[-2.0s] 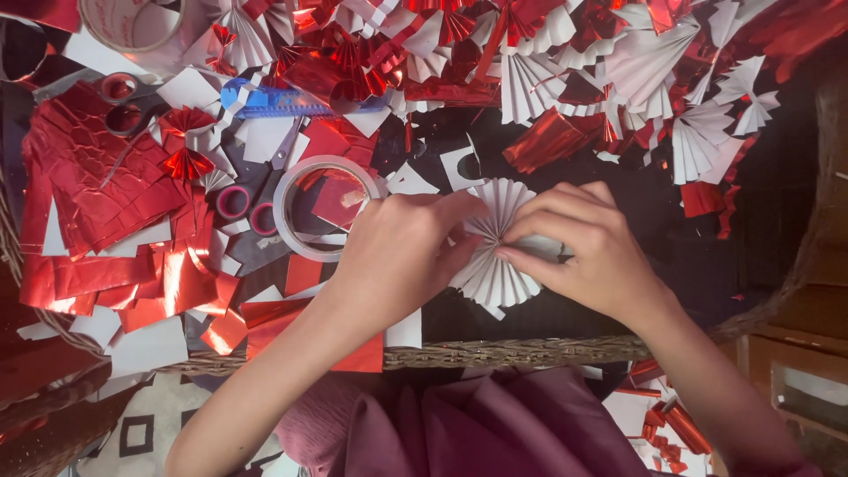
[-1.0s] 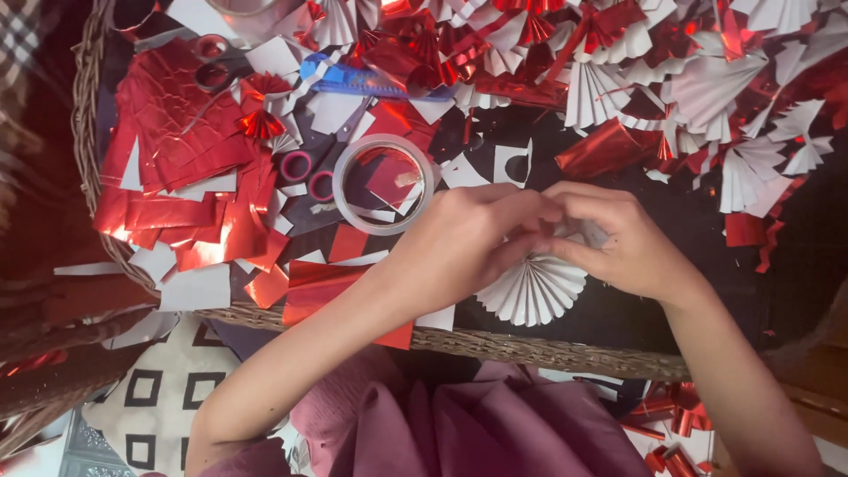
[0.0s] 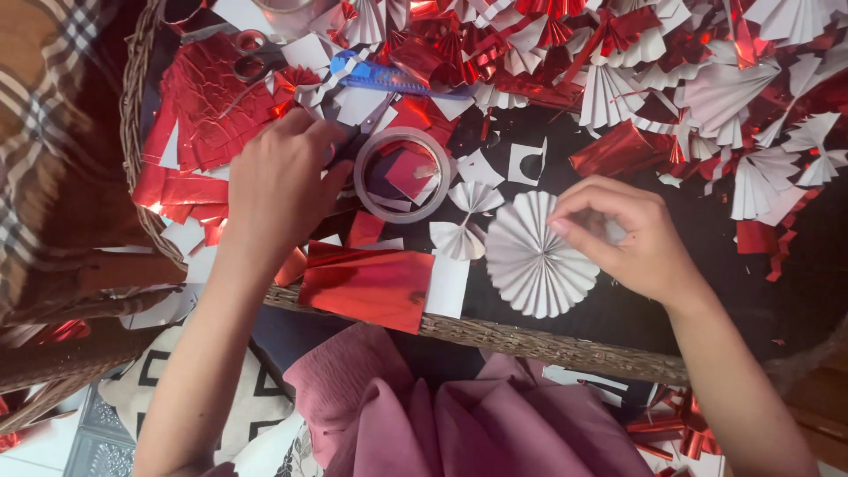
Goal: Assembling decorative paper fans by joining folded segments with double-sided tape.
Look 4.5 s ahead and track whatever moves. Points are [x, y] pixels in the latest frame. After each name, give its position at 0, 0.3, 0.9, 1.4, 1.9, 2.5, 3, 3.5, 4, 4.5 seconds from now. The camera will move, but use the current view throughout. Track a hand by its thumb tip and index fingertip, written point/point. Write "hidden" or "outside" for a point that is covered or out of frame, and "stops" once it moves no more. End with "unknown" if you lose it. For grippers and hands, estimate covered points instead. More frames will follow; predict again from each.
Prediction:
round pleated red-and-white paper fan: [542, 253] [542, 253] [542, 253] [542, 253] [542, 253] [542, 253] [542, 253] [549, 227] stops
scissors with black and pink handles: [352, 138] [352, 138] [411, 180] [508, 217] [511, 217] [376, 148] [367, 140] stops
left hand: [346, 167]/[336, 138] [328, 165]/[320, 143] [386, 219]/[397, 160] [473, 204]/[474, 202] [476, 204]/[478, 203] [368, 191]/[357, 127] [474, 184]/[481, 173] [538, 229]/[526, 215] [537, 230]/[525, 214] [542, 218]/[519, 214]
right hand: [552, 226]/[553, 229] [571, 213]/[567, 209] [570, 204]/[568, 208] [568, 204]/[559, 206] [571, 199]/[561, 206] [579, 196]/[571, 199] stops

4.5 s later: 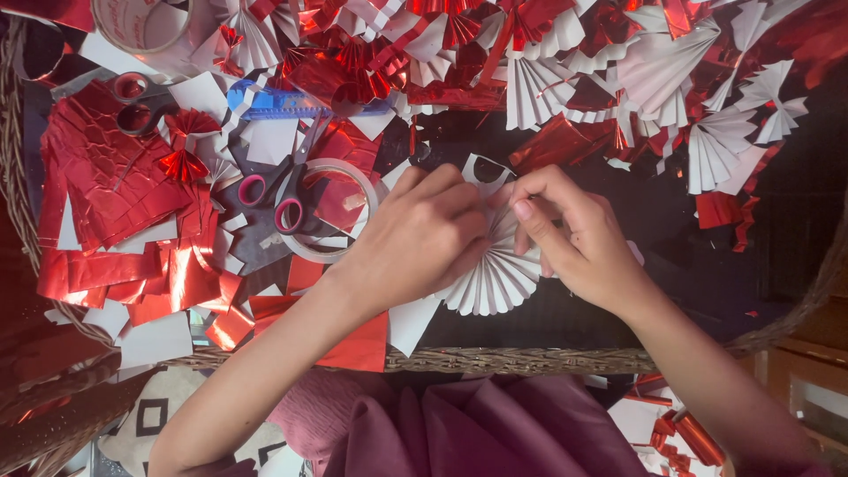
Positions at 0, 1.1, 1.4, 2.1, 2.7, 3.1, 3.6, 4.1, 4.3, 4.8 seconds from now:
round pleated red-and-white paper fan: [488, 252] [494, 250] [499, 241] [502, 257] [499, 273] [502, 267] [505, 260] [497, 251] stops
left hand: [487, 234]/[462, 233] [490, 259]/[495, 234] [500, 279]/[509, 217] [416, 310]/[422, 202] [517, 291]/[511, 273] [532, 292]/[532, 250] [505, 251]/[495, 255] [502, 237]/[502, 240] stops
right hand: [518, 208]/[515, 212] [531, 201]/[521, 205] [543, 196]/[534, 196] [547, 200]/[542, 204] [535, 274]/[536, 273] [526, 272]/[536, 277] [510, 284]/[523, 243] [497, 293]/[520, 229] [496, 291]/[531, 232] [496, 283]/[490, 263]

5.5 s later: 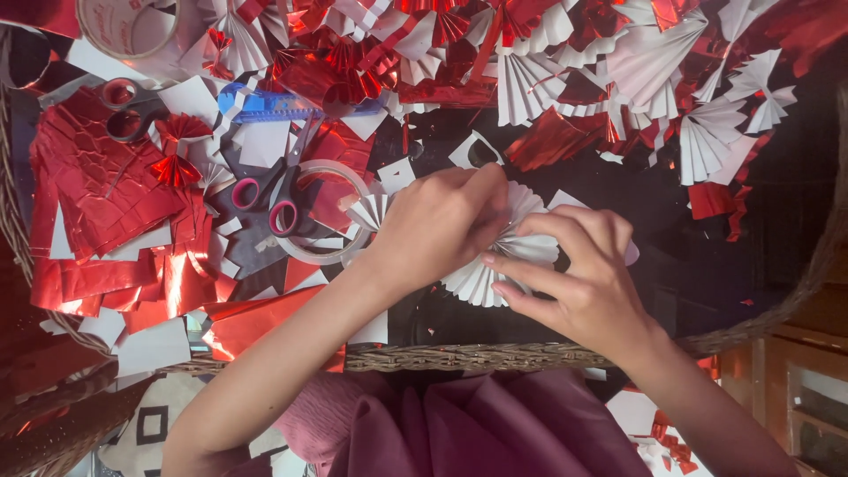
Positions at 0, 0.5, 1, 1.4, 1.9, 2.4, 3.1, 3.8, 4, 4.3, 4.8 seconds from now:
round pleated red-and-white paper fan: [496, 244] [498, 243] [498, 244] [497, 245] [500, 249] [522, 243] [508, 286] [505, 280] stops
left hand: [488, 221]/[487, 203] [504, 233]/[498, 227] [507, 210]/[489, 219] [526, 205]/[494, 206] [480, 339]/[492, 249] [470, 266]/[478, 268] [499, 315]/[497, 290] [502, 306]/[497, 275] [509, 293]/[498, 280] [503, 286]/[501, 284] [506, 281]/[503, 280]
right hand: [493, 276]/[487, 260] [496, 276]/[496, 263] [495, 282]/[502, 267] [497, 280]/[498, 262] [580, 237]/[590, 193] [612, 202]/[627, 201] [634, 197]/[638, 177] [505, 307]/[518, 276] [502, 306]/[519, 280] [503, 300]/[511, 284] [505, 288]/[512, 291]

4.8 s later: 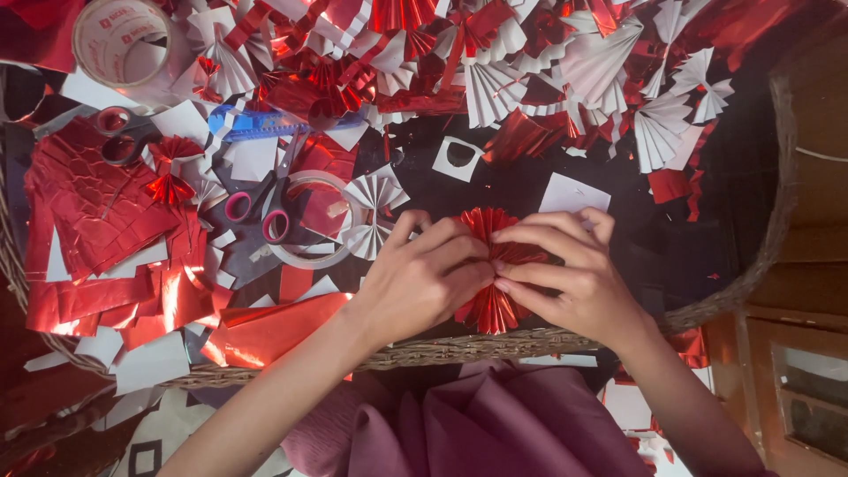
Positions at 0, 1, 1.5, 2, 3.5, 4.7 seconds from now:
round pleated red-and-white paper fan: [492, 269] [476, 265] [475, 266] [483, 265] [486, 272] [561, 141]
left hand: [493, 268]/[490, 268] [449, 234]/[439, 238] [443, 233]/[434, 238] [480, 310]/[475, 268] [450, 237]/[431, 184] [524, 176]/[517, 84]
right hand: [493, 276]/[499, 279] [496, 252]/[479, 261] [493, 241]/[491, 255] [487, 259]/[493, 261] [490, 264]/[503, 265] [572, 147]/[607, 99]

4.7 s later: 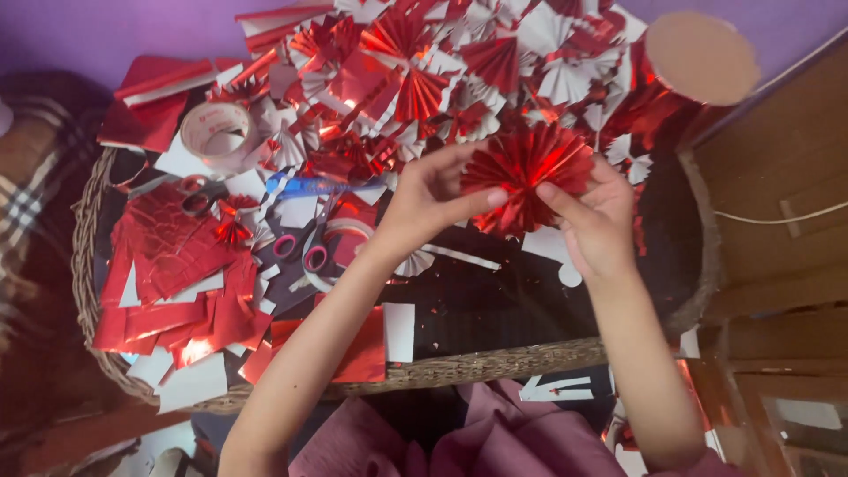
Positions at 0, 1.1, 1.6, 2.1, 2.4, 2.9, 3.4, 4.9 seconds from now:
round pleated red-and-white paper fan: [527, 180] [560, 246] [580, 245] [583, 246] [608, 205] [565, 4] [526, 35] [595, 170]
left hand: [504, 199]/[494, 144] [545, 246]/[551, 198] [572, 309]/[571, 272] [571, 280]/[571, 278] [536, 297]/[526, 295] [519, 308]/[522, 296] stops
right hand: [536, 186]/[555, 156] [621, 257]/[619, 244] [661, 231]/[663, 214] [598, 265]/[624, 232] [629, 229]/[652, 191] [580, 35]/[607, 3] [581, 13]/outside [583, 209]/[615, 130]

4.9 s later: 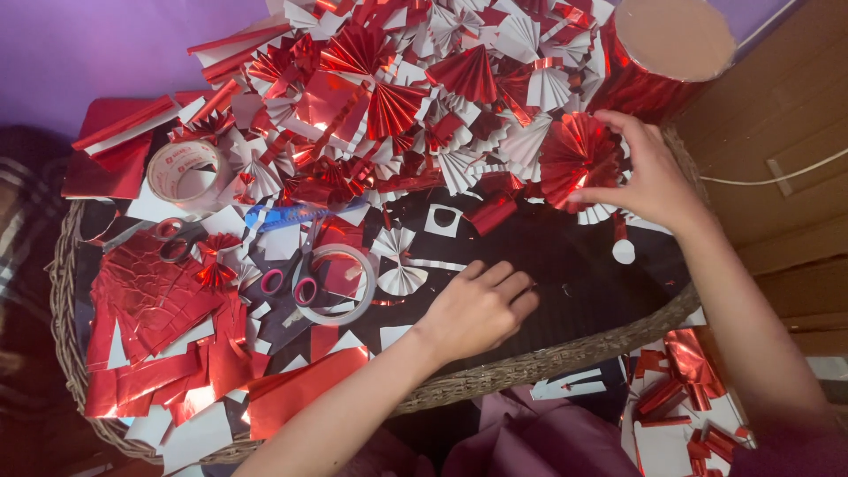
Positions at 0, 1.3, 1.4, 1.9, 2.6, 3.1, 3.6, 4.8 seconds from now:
round pleated red-and-white paper fan: [580, 162] [550, 172] stops
rectangular red foil sheet with white back: [307, 391] [307, 391] [307, 391] [307, 391] [307, 391] [307, 391] [307, 391] [450, 259]
small white pleated paper bow: [398, 262] [398, 262] [398, 262] [409, 247] [401, 227] [403, 211] [407, 201] [407, 201]
curled red foil scrap: [493, 215] [485, 223] [452, 218] [324, 198] hidden hidden hidden hidden
left hand: [520, 313]/[524, 300] [475, 229]/[461, 227] [425, 215]/[417, 202] [410, 273]/[390, 238] [326, 176]/[321, 187] [271, 217]/[259, 208] [197, 244]/[151, 225] [442, 279]/[433, 239]
right hand: [573, 204]/[596, 119] [510, 257]/[514, 242] [483, 260]/[478, 258] [433, 282]/[422, 225] [420, 270]/[403, 248] [413, 226]/[396, 221] [385, 282]/[374, 270] [467, 251]/[462, 224]

